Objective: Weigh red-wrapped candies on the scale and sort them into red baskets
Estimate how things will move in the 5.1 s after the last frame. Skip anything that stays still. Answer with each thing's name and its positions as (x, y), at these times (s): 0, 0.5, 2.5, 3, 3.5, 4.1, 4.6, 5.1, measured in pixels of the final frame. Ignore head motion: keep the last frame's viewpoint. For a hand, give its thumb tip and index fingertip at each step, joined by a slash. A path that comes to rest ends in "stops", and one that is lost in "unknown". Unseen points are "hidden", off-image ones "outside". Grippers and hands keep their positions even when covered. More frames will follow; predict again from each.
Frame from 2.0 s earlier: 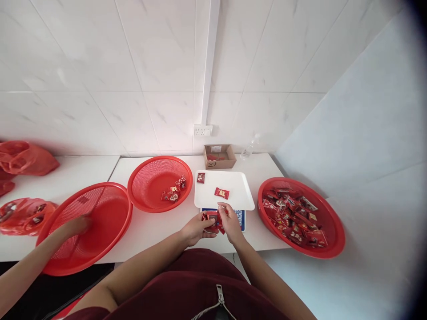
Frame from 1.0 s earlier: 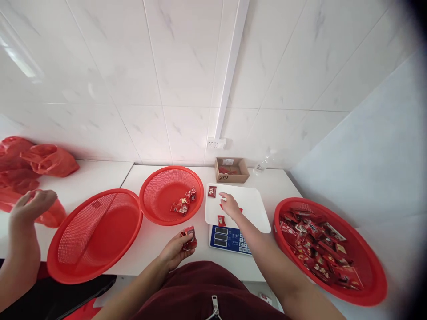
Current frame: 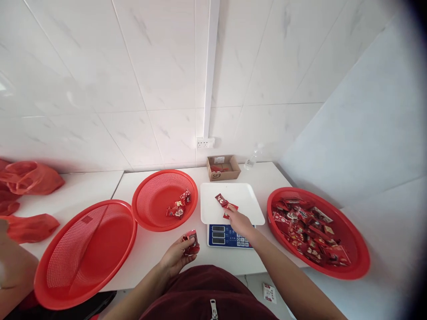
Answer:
handful of red wrapped candies: (191, 243) (215, 241) (226, 248) (226, 253) (206, 254) (184, 256) (191, 251) (218, 250)
red wrapped candy: hidden hidden hidden (310, 225) (271, 210) (233, 197) stops
left hand: (195, 237)/(193, 238) (222, 242)/(217, 238) (231, 247)/(226, 245) (229, 249)/(225, 248) (208, 250)/(205, 250) (186, 252)/(183, 253) (194, 249)/(192, 247) (216, 248)/(216, 250)
right hand: (230, 220)/(222, 211) (220, 236)/(219, 242) (322, 245)/(331, 234) (307, 222)/(309, 218) unknown

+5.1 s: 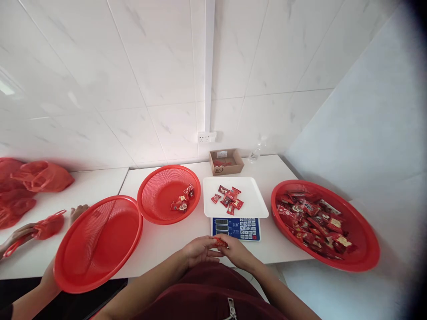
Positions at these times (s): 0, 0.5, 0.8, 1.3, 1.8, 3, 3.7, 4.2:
red plastic basket: (169, 195) (169, 195) (169, 195) (164, 194) (114, 189) (108, 205) stops
handful of red wrapped candies: (220, 242) (301, 230) (302, 236) stops
left hand: (218, 241)/(218, 242) (182, 223)/(185, 217) (138, 226)/(153, 215) (137, 221)/(145, 213) (136, 203)/(130, 206) (204, 199)/(211, 197) (241, 213)/(236, 189) (227, 196)/(230, 194)
right hand: (216, 245)/(210, 241) (299, 230)/(295, 225) (303, 239)/(299, 231) stops

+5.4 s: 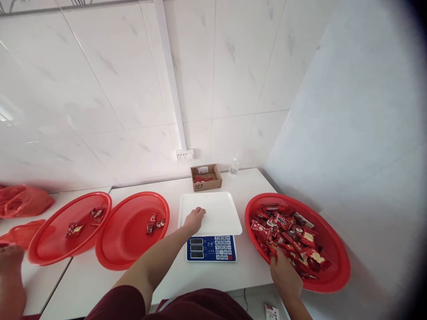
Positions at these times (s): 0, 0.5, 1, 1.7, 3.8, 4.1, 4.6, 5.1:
left hand: (201, 216)/(206, 214) (173, 229)/(171, 218) (179, 246)/(177, 225) (186, 230)/(190, 220) (192, 220)/(193, 211) (192, 224)/(194, 214) (184, 255)/(187, 243) (150, 248)/(150, 234)

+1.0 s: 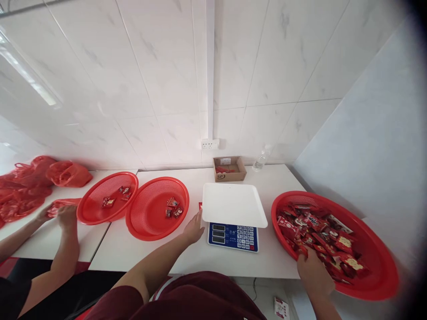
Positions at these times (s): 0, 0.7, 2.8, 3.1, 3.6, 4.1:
left hand: (203, 228)/(201, 210) (208, 216)/(211, 207) (214, 207)/(214, 199) (213, 211)/(215, 202) (206, 237)/(209, 227) (177, 226)/(176, 214)

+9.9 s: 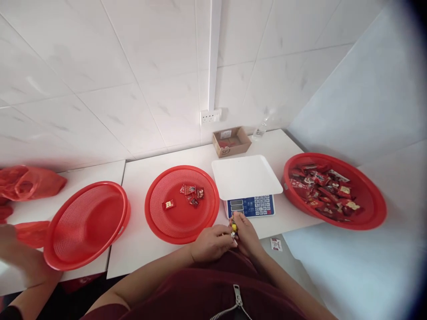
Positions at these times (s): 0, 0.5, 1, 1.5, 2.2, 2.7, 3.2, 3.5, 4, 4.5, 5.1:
yellow and black candy wrapper: (234, 228) (241, 218) (247, 208) (243, 206) (247, 207) (266, 202) (280, 199) (279, 196) (277, 191) (250, 136) hidden
round yellow candy: hidden hidden hidden hidden (244, 209) (343, 219) hidden hidden hidden hidden hidden
left hand: (234, 243)/(232, 246) (237, 225)/(239, 221) (246, 208)/(238, 208) (244, 208)/(237, 208) (250, 211)/(243, 211) (349, 216)/(333, 217) outside/(407, 273) (278, 198)/(271, 200) (261, 209)/(253, 210) (242, 208)/(239, 209) (204, 208)/(208, 201)
right hand: (233, 211)/(231, 222) (244, 209)/(239, 215) (248, 211)/(242, 208) (245, 209)/(240, 206) (249, 209)/(243, 209) unknown

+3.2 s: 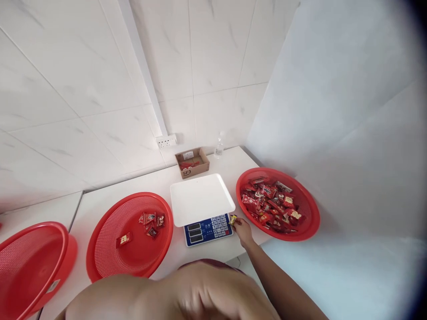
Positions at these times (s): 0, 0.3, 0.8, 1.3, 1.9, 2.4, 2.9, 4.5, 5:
red plastic basket: (130, 240) (130, 240) (130, 240) (130, 240) (123, 238) (116, 233) stops
yellow and black candy wrapper: (233, 219) (233, 215) (224, 212) (197, 161) hidden hidden hidden hidden hidden
red candy with white pattern: hidden hidden hidden hidden hidden hidden hidden (290, 192) (209, 219)
left hand: outside/(231, 314) (202, 227)/(203, 228) (196, 238)/(194, 239) (181, 238)/(183, 239) (157, 240)/(165, 230) (168, 232)/(168, 223) (194, 236)/(194, 226) (202, 247)/(205, 234) (202, 235)/(202, 229)
right hand: (233, 220)/(232, 219) (233, 214)/(230, 212) (227, 214)/(224, 214) (205, 178)/(202, 175) (254, 214)/(256, 199) (271, 208)/(268, 200) (274, 199)/(274, 189) (283, 189)/(281, 188) (211, 216)/(209, 218)

